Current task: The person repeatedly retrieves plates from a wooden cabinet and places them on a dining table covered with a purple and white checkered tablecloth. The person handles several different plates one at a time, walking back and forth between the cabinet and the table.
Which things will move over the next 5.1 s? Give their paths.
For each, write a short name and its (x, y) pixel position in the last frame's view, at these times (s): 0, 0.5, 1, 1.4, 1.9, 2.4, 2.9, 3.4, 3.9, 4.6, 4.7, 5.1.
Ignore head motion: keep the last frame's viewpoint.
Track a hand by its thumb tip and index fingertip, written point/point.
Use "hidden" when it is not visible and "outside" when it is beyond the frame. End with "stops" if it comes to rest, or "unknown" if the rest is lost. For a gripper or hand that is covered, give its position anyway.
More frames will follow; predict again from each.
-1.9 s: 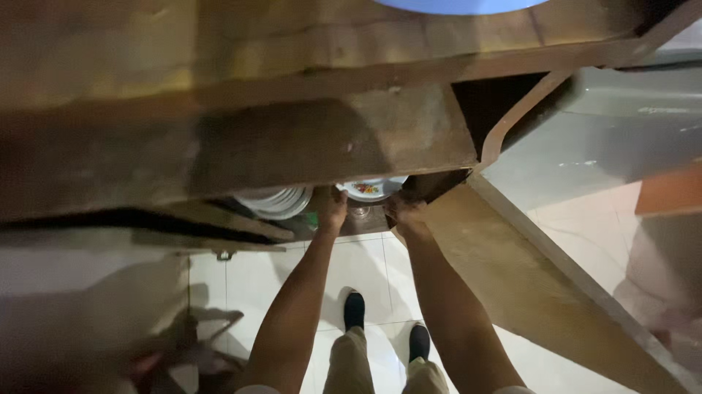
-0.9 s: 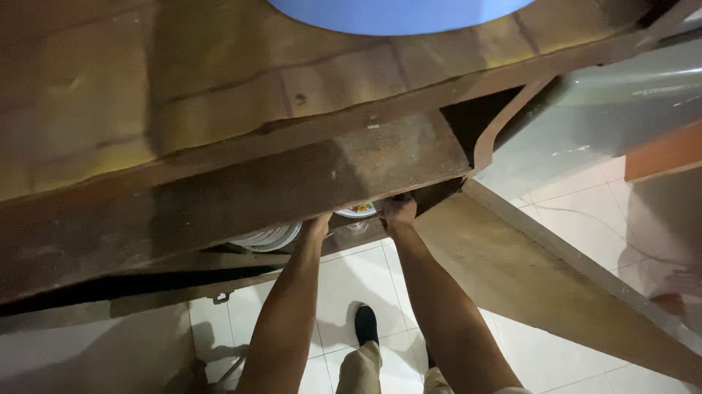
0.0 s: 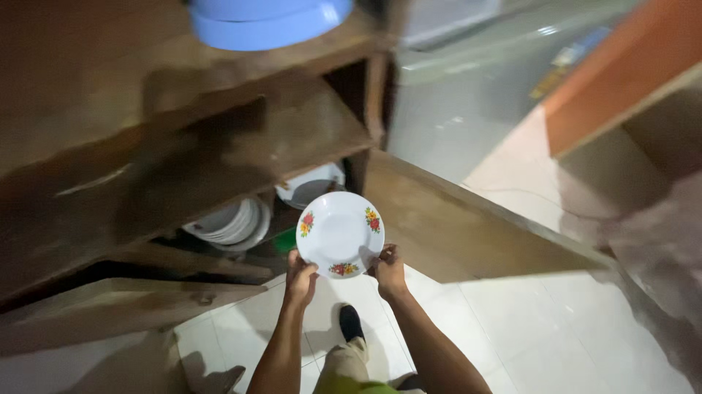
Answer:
white plate with red and yellow flowers: (340, 234) (462, 312) outside outside outside outside outside outside hidden hidden hidden hidden
left hand: (314, 265)/(307, 250) (423, 317)/(432, 293) outside outside outside outside outside outside unknown
right hand: (370, 259)/(380, 248) (482, 357)/(497, 350) outside outside outside outside outside unknown

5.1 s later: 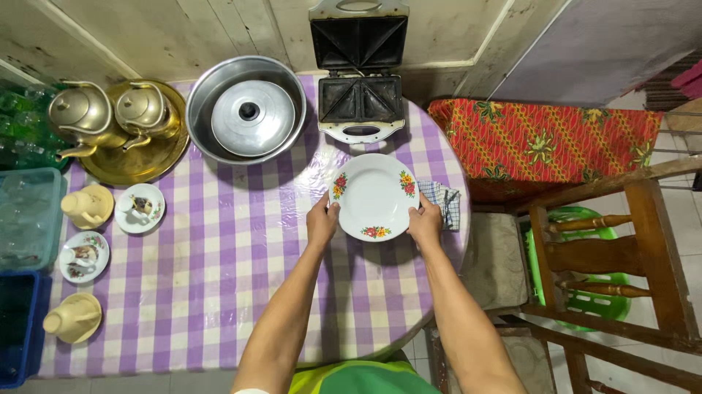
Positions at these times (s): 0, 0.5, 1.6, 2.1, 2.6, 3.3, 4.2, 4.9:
left hand: (336, 204)/(331, 189) (325, 218)/(315, 205) outside outside outside outside outside outside
right hand: (410, 210)/(414, 191) (386, 210)/(394, 191) outside outside outside outside outside outside

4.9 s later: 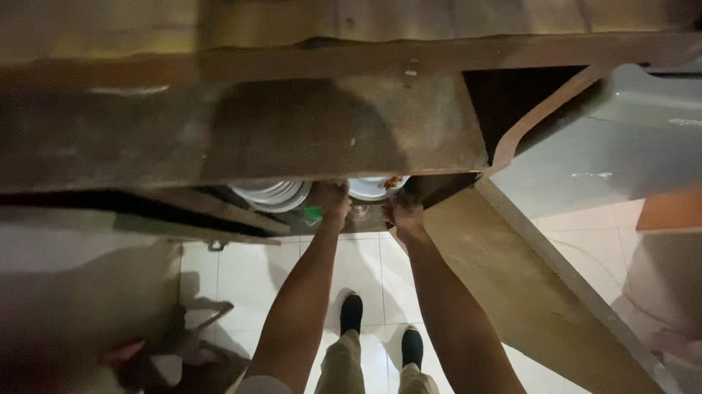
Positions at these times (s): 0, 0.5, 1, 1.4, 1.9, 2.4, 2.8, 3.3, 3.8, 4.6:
scalloped white plate with orange flowers: (377, 185) (361, 197) (359, 219) (490, 338) outside outside outside outside outside hidden
left hand: (347, 180)/(340, 178) (335, 186)/(337, 189) (338, 244)/(327, 229) (412, 281)/(415, 267) outside outside outside outside outside outside
right hand: (392, 194)/(390, 195) (379, 192)/(380, 196) (389, 237)/(395, 235) (482, 356)/(492, 361) outside outside outside outside outside outside

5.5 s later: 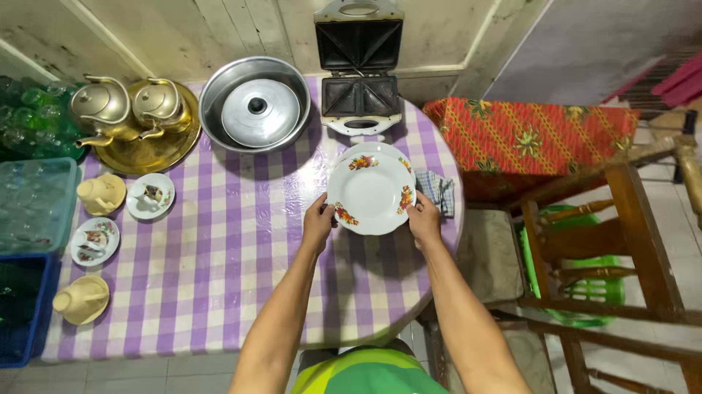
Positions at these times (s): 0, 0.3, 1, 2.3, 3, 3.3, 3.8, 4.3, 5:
left hand: (333, 206)/(332, 190) (331, 201)/(328, 186) (330, 197)/(322, 181) outside outside outside outside outside outside
right hand: (406, 206)/(410, 191) (403, 200)/(408, 184) (401, 195)/(412, 178) outside outside outside outside outside outside

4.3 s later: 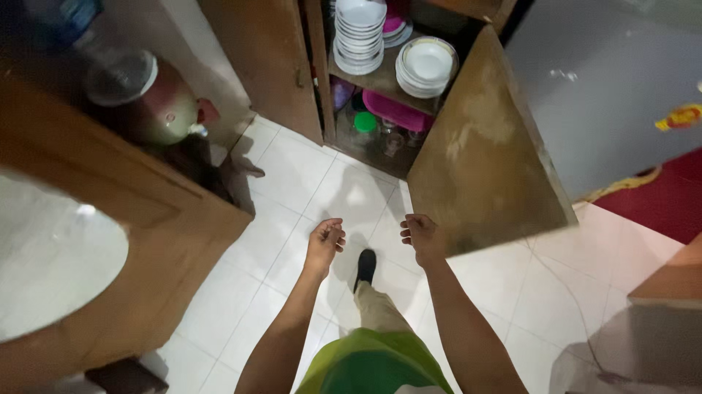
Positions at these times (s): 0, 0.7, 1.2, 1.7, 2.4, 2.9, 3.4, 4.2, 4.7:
yellow-rimmed white deep plate: (427, 60) (427, 60) (427, 60) (423, 86) (437, 85) (446, 76) (434, 77) (391, 109) (433, 179)
left hand: (339, 229)/(342, 222) (368, 164)/(371, 159) (382, 153)/(384, 152) (387, 147)/(390, 146) (394, 151)/(397, 145) (401, 150)/(403, 144) (397, 139)/(397, 135) (365, 148)/(367, 141) (400, 195)/(407, 191)
right hand: (409, 220)/(405, 219) (421, 153)/(418, 155) (431, 139)/(431, 141) (436, 133)/(436, 133) (443, 134)/(448, 135) (450, 131)/(455, 130) (441, 134)/(446, 134) (411, 169)/(411, 169) (456, 236)/(455, 230)

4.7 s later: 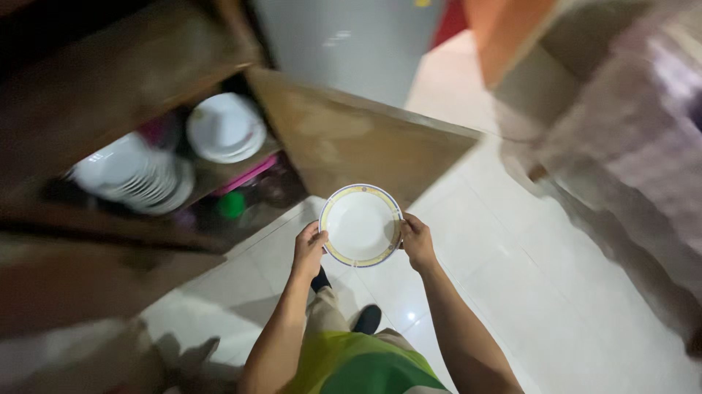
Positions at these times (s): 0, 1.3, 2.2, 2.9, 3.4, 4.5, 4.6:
yellow-rimmed white deep plate: (361, 224) outside outside outside outside outside outside
left hand: (327, 234)/(327, 223) (686, 363)/(692, 364) outside outside outside outside outside
right hand: (402, 221)/(395, 216) outside outside outside outside outside outside

